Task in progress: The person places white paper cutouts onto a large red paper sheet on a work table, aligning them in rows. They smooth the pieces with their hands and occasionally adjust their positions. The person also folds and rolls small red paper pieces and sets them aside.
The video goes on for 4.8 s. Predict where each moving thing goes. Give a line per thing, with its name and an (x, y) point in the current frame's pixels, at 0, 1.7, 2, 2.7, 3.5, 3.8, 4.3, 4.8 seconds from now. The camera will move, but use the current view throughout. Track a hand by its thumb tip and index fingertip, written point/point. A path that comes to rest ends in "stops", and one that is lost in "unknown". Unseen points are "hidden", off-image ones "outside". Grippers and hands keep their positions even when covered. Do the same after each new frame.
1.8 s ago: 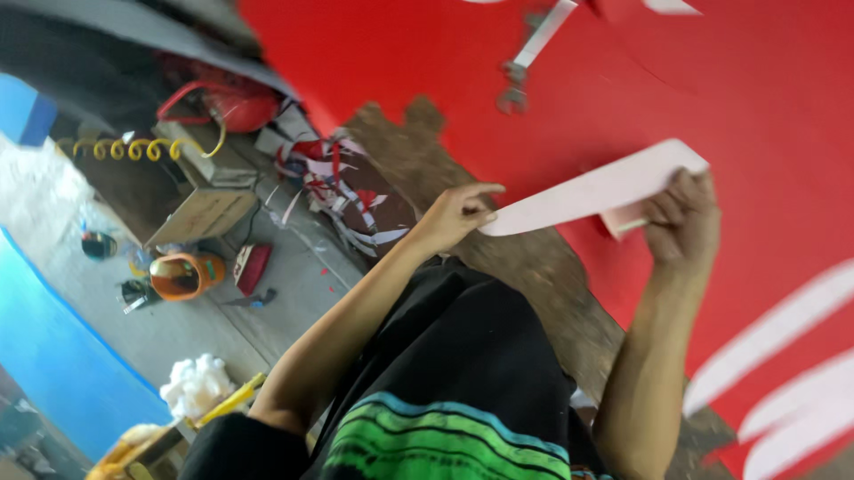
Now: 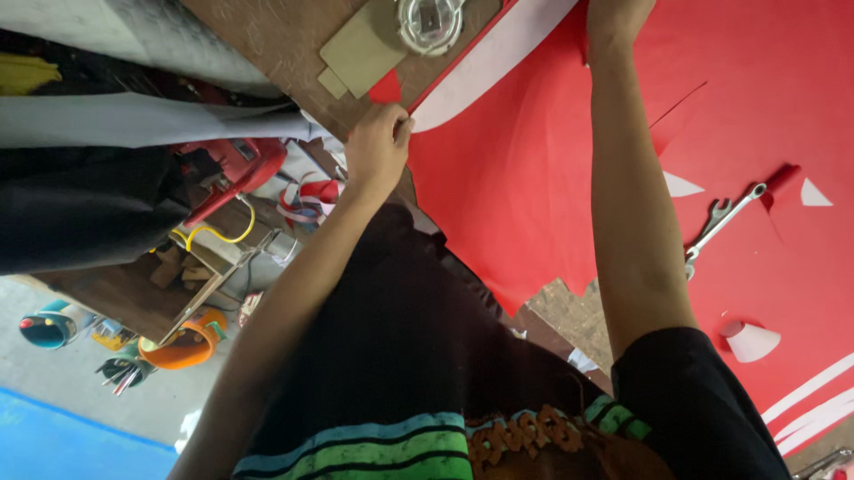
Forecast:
long curved cutout, white with red reverse: (496, 53) (482, 73) (489, 70) (552, 68) stops
thin curved red strip with white reverse: (671, 157) (671, 157) (671, 157) (671, 157) (583, 157) (598, 217) (557, 217) (556, 208)
left hand: (415, 115)/(406, 117) (398, 134)/(393, 124) (397, 133)/(392, 123) (393, 130)/(393, 119) (529, 193)/(548, 149) (544, 222)/(548, 217) (470, 196)/(469, 202) (462, 205)/(481, 175)

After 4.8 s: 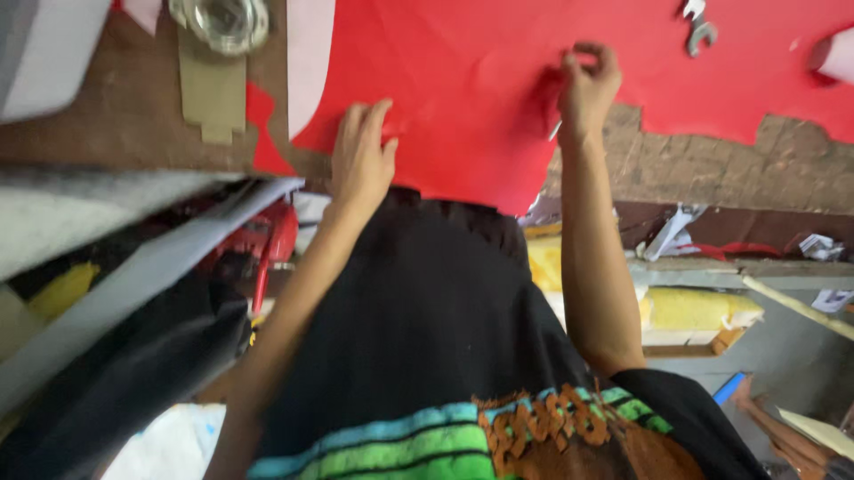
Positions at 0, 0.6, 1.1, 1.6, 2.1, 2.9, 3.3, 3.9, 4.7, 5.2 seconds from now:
leaf-shaped cutout, white with red reverse: (834, 56) (834, 56) (834, 56) (834, 56) (834, 41) (815, 32) (833, 56) stops
thin curved red strip with white reverse: (494, 73) (471, 87) (505, 89) outside stops
short pointed red strip with white reverse: hidden hidden hidden hidden hidden hidden outside outside (690, 134) (696, 117)
left hand: (395, 143)/(384, 102) (420, 122)/(425, 97) outside unknown
right hand: (568, 53)/(574, 45) (472, 139)/(449, 99) (533, 155)/(559, 120) (628, 142)/(642, 119) (806, 54)/(841, 48) outside (807, 128)/(806, 103) (835, 54)/(800, 53) (722, 109)/(760, 70) (733, 114)/(751, 102)

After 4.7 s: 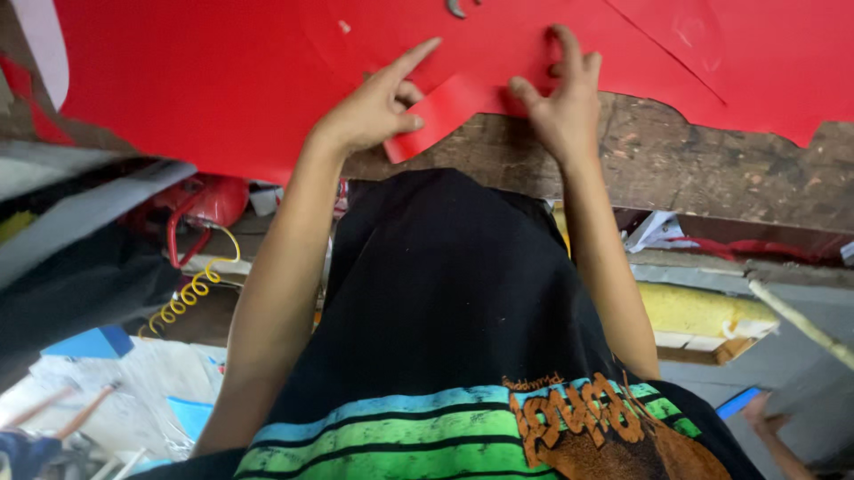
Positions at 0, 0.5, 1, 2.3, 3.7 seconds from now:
short pointed red strip with white reverse: (447, 109) (486, 88) (492, 101) stops
left hand: (421, 129)/(428, 41) (364, 121)/(367, 65) (332, 76)/(325, 48) (454, 91)/(460, 76) outside
right hand: (525, 78)/(563, 28) (584, 83)/(599, 68) (608, 94)/(639, 46) (578, 118)/(571, 112) (850, 100)/outside

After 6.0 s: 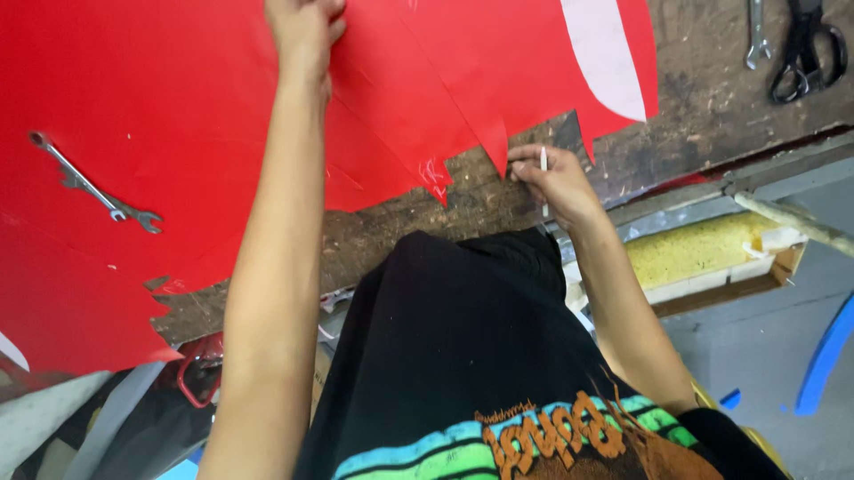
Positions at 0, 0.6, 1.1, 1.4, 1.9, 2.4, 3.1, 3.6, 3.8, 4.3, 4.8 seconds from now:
thin curved red strip with white reverse: outside outside outside (62, 244) (278, 135) (449, 134) hidden hidden hidden hidden hidden
tapered cutout, white with red reverse: (460, 80) (480, 86) (468, 30) (454, 49) (365, 196) (457, 151) hidden hidden hidden hidden hidden
left hand: (329, 1)/outside (118, 194)/(92, 177) (67, 252)/(33, 271) unknown
right hand: (518, 168)/(510, 158) (492, 98)/(499, 61) (505, 76)/(514, 75) (489, 94)/(489, 64) (405, 181)/(365, 147) (459, 125)/(451, 133) unknown

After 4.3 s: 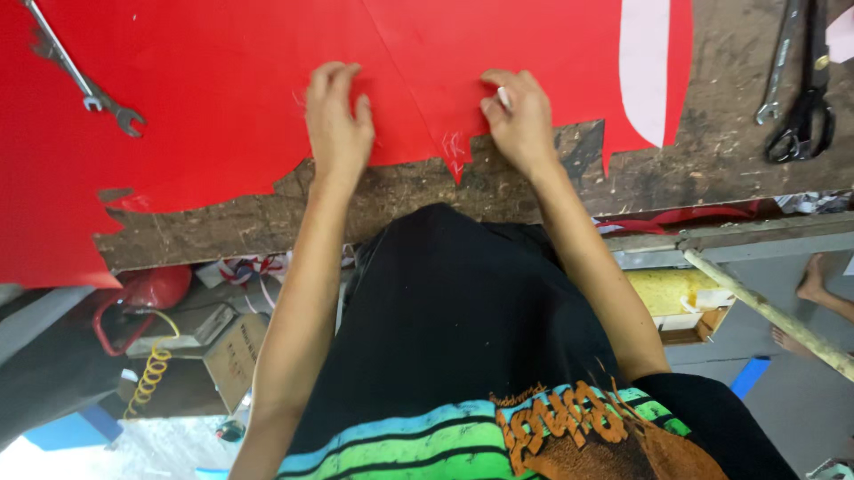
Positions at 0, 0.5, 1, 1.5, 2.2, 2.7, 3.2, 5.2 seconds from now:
long narrow cutout, white with red reverse: (420, 73) (425, 78) (427, 1) (393, 81) (211, 201) (64, 191) outside outside
left hand: (365, 102)/(359, 67) (404, 80)/(420, 53) (405, 46)/(395, 20) (377, 123)/(358, 84) (185, 165)/(196, 151) (119, 186)/(91, 154) (66, 251)/(69, 230) outside
right hand: (489, 105)/(490, 80) (526, 112)/(529, 93) (456, 46)/(437, 46) (388, 27)/(379, 4) (314, 218)/(312, 210) (93, 139)/(101, 136) (17, 7)/(21, 21) unknown

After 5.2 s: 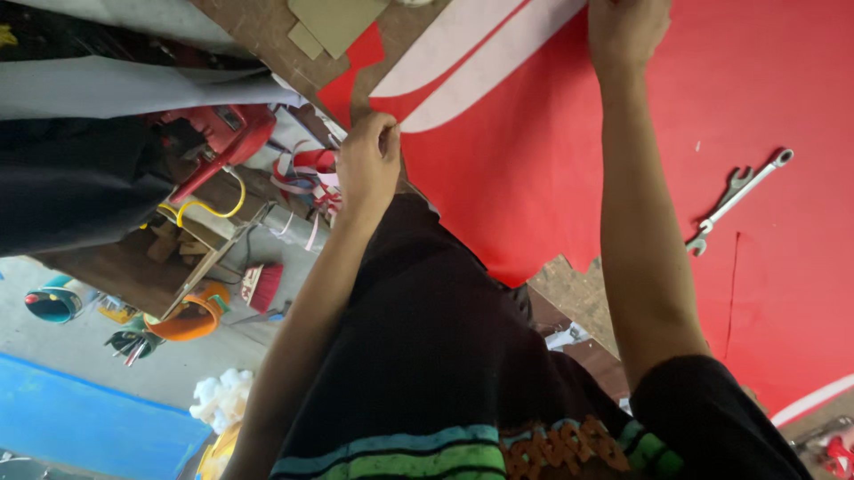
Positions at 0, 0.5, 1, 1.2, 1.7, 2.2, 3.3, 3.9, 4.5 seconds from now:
leaf-shaped cutout, white with red reverse: hidden hidden hidden (739, 294) (739, 294) (713, 292) (489, 186) (490, 146) (492, 105)
long narrow cutout, white with red reverse: (494, 64) (480, 71) (519, 44) stops
left hand: (396, 128)/(391, 124) (404, 127)/(380, 122) (371, 128)/(361, 119) (371, 123)/(363, 121) (490, 169)/(502, 163) (600, 270)/(628, 245) (487, 152)/(510, 145) unknown

